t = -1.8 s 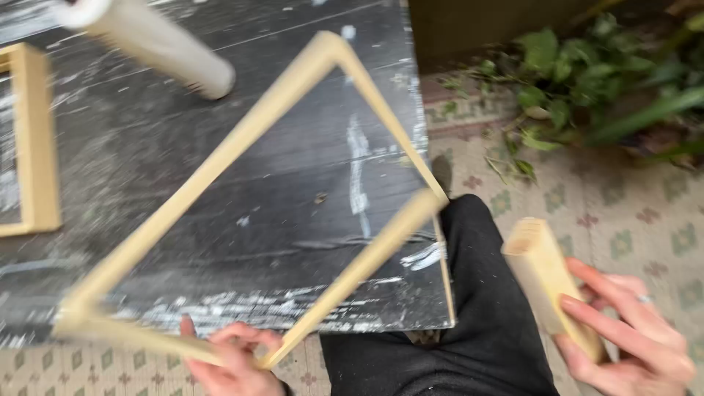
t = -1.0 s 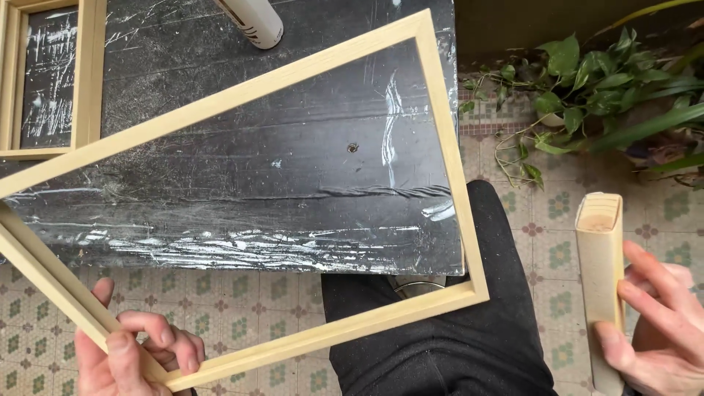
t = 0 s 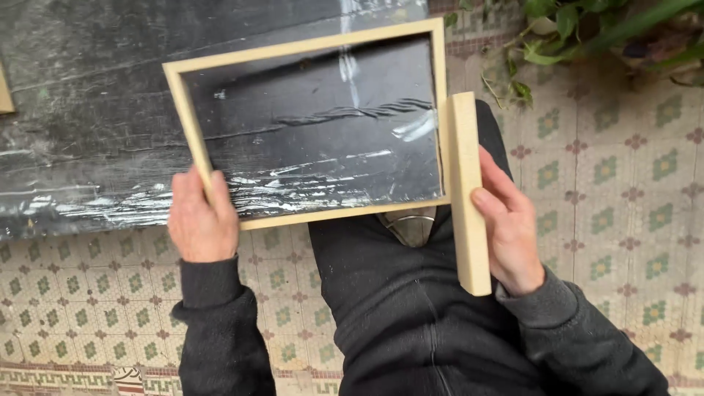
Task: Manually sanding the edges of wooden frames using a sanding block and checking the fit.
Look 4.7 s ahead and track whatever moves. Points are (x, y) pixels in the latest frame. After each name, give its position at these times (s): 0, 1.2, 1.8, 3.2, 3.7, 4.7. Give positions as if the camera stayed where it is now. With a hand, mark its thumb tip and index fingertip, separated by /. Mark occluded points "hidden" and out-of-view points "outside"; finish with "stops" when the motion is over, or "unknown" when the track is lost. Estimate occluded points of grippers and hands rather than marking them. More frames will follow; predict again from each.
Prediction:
long sanding block: (466, 194) (466, 184) (451, 189) (441, 190) (444, 140) (420, 23)
left hand: (213, 175)/(210, 182) (437, 211)/(428, 147) (431, 213)/(423, 137) (433, 211)/(418, 135) (430, 208)/(420, 128) (420, 215)/(413, 137)
right hand: (474, 195)/(474, 154) (477, 184)/(473, 144) (448, 191)/(458, 133) (478, 181)/(452, 129) (475, 136)/(453, 91) (418, 19)/outside

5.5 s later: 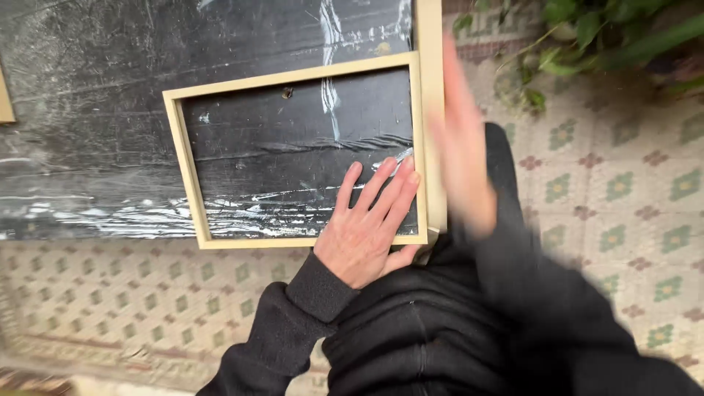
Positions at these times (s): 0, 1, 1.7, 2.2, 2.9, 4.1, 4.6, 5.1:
rectangular wooden frame: (301, 156) (301, 159) (300, 157) (309, 149) (318, 142) (319, 139) (320, 134) (326, 148)
long sanding block: (431, 110) (444, 119) (430, 87) (431, 99) (423, 145) (438, 206) (416, 133) (415, 39)
left hand: (417, 249)/(412, 173) (421, 256)/(416, 177) (427, 251)/(418, 172) (417, 248)/(414, 173) (405, 240)/(398, 167) (408, 230)/(395, 157) (404, 232)/(394, 159) (415, 250)/(398, 177)
right hand: (428, 97)/(447, 36) (433, 117)/(450, 69) (434, 134)/(464, 74) (444, 95)/(458, 60) (417, 151)/(429, 97) (428, 233)/(445, 176) (412, 133)/(414, 84) (411, 69)/outside

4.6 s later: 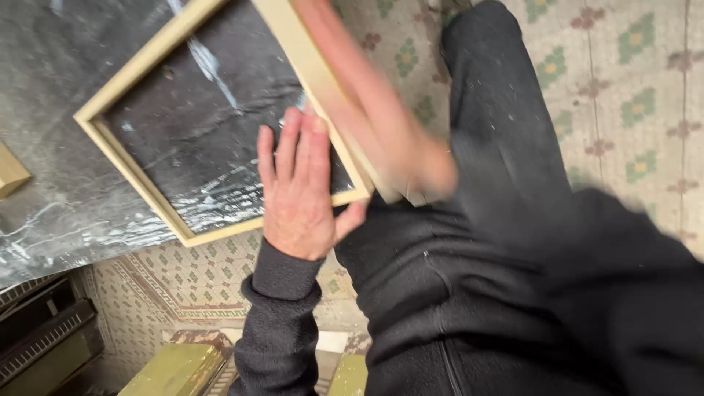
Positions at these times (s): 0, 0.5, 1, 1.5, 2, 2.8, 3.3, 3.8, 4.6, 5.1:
rectangular wooden frame: (220, 123) (242, 134) (225, 117) (232, 143) (231, 143) (237, 148) (231, 147) (231, 151) (233, 129) (226, 136)
long sanding block: (330, 82) outside (405, 127) (331, 39) (300, 13) (330, 88) (291, 56) outside (446, 143) (313, 56)
left hand: (367, 195)/(315, 122) (380, 212)/(330, 140) (380, 204)/(342, 121) (385, 218)/(348, 124) (386, 202)/(341, 120) (394, 210)/(344, 126) (391, 207)/(338, 123) (386, 211)/(332, 131) (362, 204)/(333, 146) (342, 200)/(356, 160)
right hand: (320, 85)/(306, 21) (290, 5)/outside (433, 133)/(421, 76) (339, 43)/outside (302, 2)/outside (330, 78)/outside (315, 64)/(268, 4) outside (480, 143)/(480, 68) (338, 74)/outside

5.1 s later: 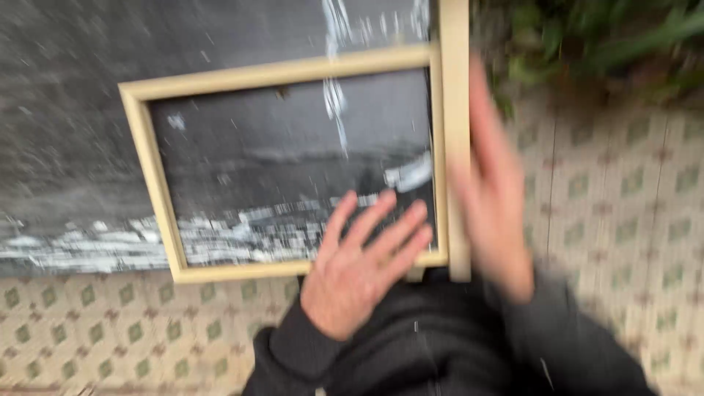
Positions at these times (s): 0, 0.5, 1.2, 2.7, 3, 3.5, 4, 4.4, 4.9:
rectangular wooden frame: (295, 167) (290, 175) (296, 165) (275, 186) (275, 186) (320, 178) (354, 170) (359, 124) (352, 119)
long sanding block: (455, 132) (451, 235) (526, 154) (407, 166) (426, 178) outside (527, 238) (477, 244) (463, 244)
left hand: (388, 259)/(427, 225) (390, 262)/(424, 232) (401, 265)/(414, 223) outside (448, 395)/(445, 395) (473, 150)/(443, 139) (377, 322)/(407, 291) (366, 264)/(409, 241) (364, 264)/(405, 239)
right hand: (453, 151)/(474, 74) (450, 279)/(452, 232) (539, 175)/(558, 114) (439, 265)/(419, 209) (428, 249)/(418, 180) outside (547, 262)/(551, 195) (484, 268)/(495, 210) (470, 271)/(481, 215)

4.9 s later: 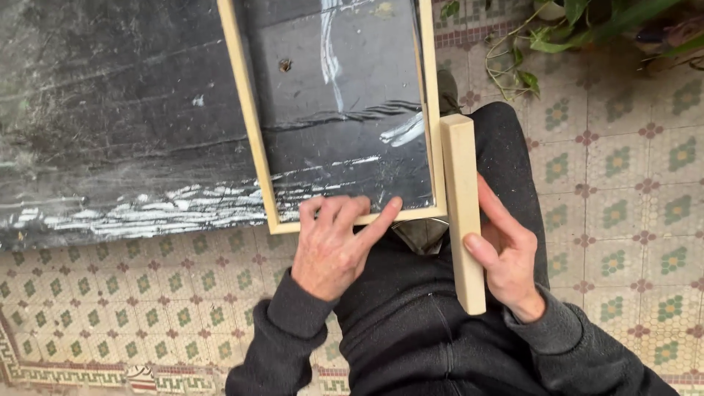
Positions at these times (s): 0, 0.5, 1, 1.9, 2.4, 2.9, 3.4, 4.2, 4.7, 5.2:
rectangular wooden frame: (339, 93) (348, 95) (332, 89) (314, 88) (310, 92) (305, 84) (306, 94) (336, 100) stops
long sanding block: (463, 213) (472, 208) (450, 208) (430, 168) (397, 107) (394, 69) (397, 85) (423, 41) outside outside
left hand: (363, 233)/(396, 202) (381, 233)/(411, 201) (420, 216)/(425, 160) (414, 225)/(401, 140) (409, 224)/(397, 141) (408, 226)/(399, 142) (406, 225)/(396, 144) (425, 235)/(422, 147) (422, 248)/(425, 154) (422, 248)/(427, 153)
right hand: (469, 238)/(480, 183) (483, 229)/(492, 179) (461, 230)/(466, 176) (432, 185)/(444, 124) (402, 98)/(405, 54) (399, 56)/(398, 16) (400, 69)/(407, 15) outside outside outside

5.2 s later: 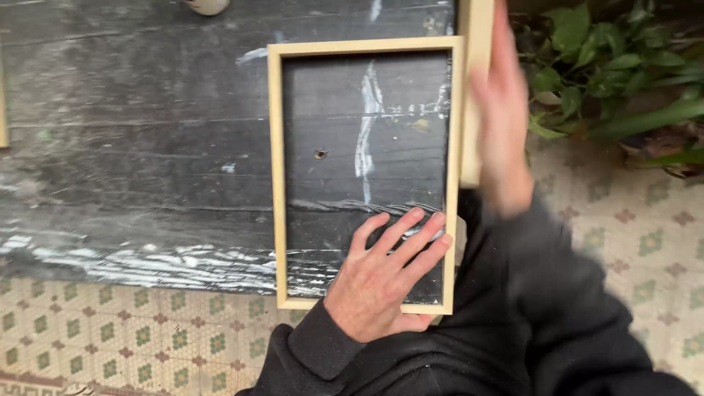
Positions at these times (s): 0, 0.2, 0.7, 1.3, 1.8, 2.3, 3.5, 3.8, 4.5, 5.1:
rectangular wooden frame: (365, 176) (370, 177) (360, 180) (361, 184) (350, 203) (334, 205) (362, 183) (365, 172) (367, 156) (351, 157)
long sanding block: (475, 82) (473, 238) (464, 195) (464, 52) (463, 40) (460, 118) (465, 59) (458, 44) (470, 168) (459, 181)
left hand: (427, 322)/(445, 236) (431, 320)/(447, 235) (423, 322)/(441, 232) (424, 327)/(440, 243) (408, 293)/(424, 258) (396, 288)/(412, 263) (425, 310)/(444, 229) (427, 312)/(441, 226) (426, 306)/(441, 216) (425, 302)/(441, 211)
right hand: (473, 84)/(491, 23) (469, 244)/(485, 186) (459, 210)/(478, 149) (469, 38)/outside (471, 55)/outside (460, 125)/(478, 60) (538, 52)/(474, 13) (532, 25)/outside (504, 190)/(485, 133) (510, 191)/(478, 142)

